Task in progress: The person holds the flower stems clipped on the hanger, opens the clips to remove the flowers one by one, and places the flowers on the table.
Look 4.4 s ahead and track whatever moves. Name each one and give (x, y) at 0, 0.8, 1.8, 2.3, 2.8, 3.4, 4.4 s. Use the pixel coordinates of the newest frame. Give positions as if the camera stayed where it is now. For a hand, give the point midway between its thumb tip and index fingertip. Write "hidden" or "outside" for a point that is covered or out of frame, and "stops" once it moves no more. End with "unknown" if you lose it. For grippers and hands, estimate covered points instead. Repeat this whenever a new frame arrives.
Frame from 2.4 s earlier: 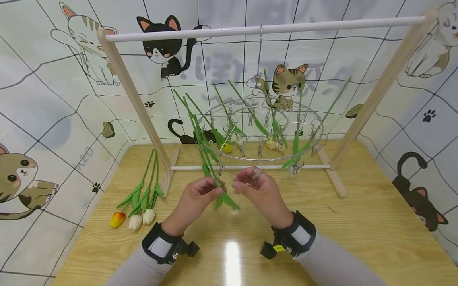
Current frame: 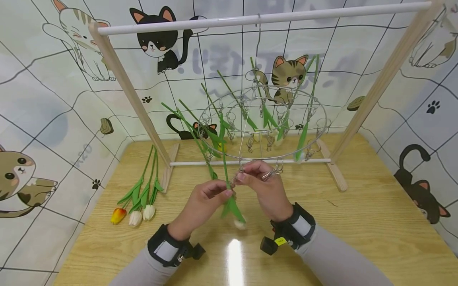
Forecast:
white tulip: (228, 181) (215, 174) (169, 170) (170, 182) (170, 181) (169, 182) (166, 186)
left hand: (235, 192) (222, 183) (174, 169) (174, 169) (174, 173) (173, 176) (187, 164)

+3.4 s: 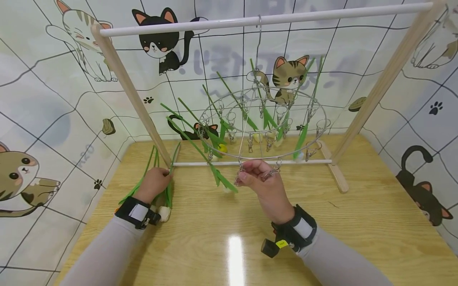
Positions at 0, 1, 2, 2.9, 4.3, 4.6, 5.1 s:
white tulip: (212, 164) (212, 164) (209, 167) (210, 173) (232, 181) stops
left hand: (174, 176) (188, 164) (219, 171) (223, 178) (244, 197) stops
right hand: (244, 172) (244, 172) (244, 172) (236, 179) (240, 174) (241, 175) (243, 175)

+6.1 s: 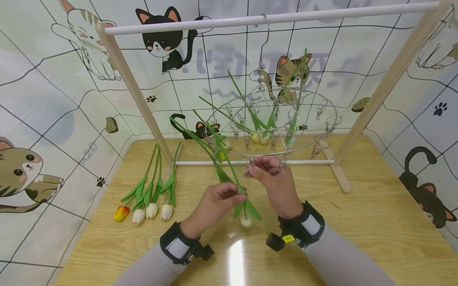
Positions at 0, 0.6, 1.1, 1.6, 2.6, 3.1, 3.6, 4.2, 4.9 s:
white tulip: (237, 180) (227, 179) (195, 171) (181, 168) (181, 181) stops
left hand: (248, 197) (239, 190) (207, 181) (188, 174) (182, 181) (182, 183) (184, 184) (184, 176) (214, 167)
right hand: (254, 167) (253, 167) (252, 168) (250, 169) (248, 172) stops

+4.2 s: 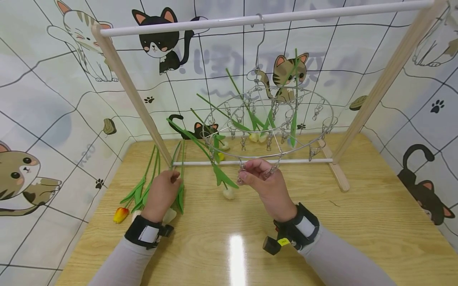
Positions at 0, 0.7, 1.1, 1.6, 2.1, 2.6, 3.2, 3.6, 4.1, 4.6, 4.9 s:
white tulip: (214, 164) (214, 164) (216, 164) (216, 168) (218, 171) (224, 175) (235, 184) stops
left hand: (183, 177) (212, 167) (222, 168) (222, 172) (226, 175) (232, 183) (244, 194) stops
right hand: (245, 172) (245, 172) (246, 171) (246, 171) (238, 178) (236, 179) (241, 175) (245, 172) (246, 173) stops

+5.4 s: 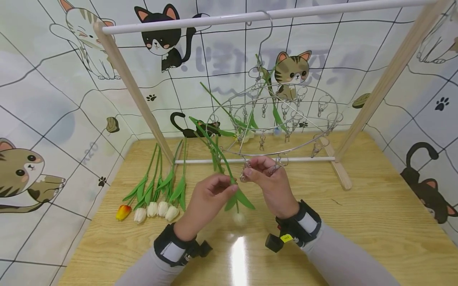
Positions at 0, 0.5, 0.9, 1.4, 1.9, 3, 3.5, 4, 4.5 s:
white tulip: (232, 179) (222, 174) (201, 170) (187, 170) (191, 177) (193, 179) (193, 178) (198, 182) (198, 182)
left hand: (239, 187) (229, 182) (208, 176) (193, 170) (192, 172) (194, 176) (194, 176) (190, 157) (223, 164)
right hand: (250, 169) (249, 168) (250, 168) (249, 168) (249, 169) (247, 169) (248, 170) (246, 171) (252, 184)

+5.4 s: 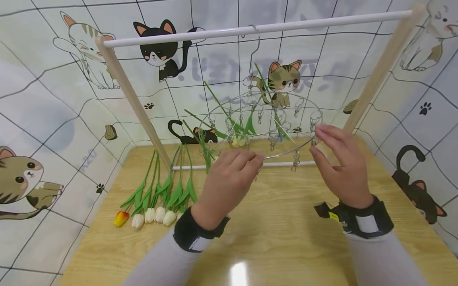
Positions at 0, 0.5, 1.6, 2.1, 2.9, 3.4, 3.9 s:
round metal clip hanger: (262, 126) (258, 126) (252, 124) (250, 126) (251, 126) (253, 125) (257, 126)
left hand: (263, 158) (259, 161) (248, 166) (236, 165) (216, 161) (210, 155) (207, 146)
right hand: (318, 140) (300, 149) (276, 166) (311, 129) (310, 130) (311, 145) (308, 157)

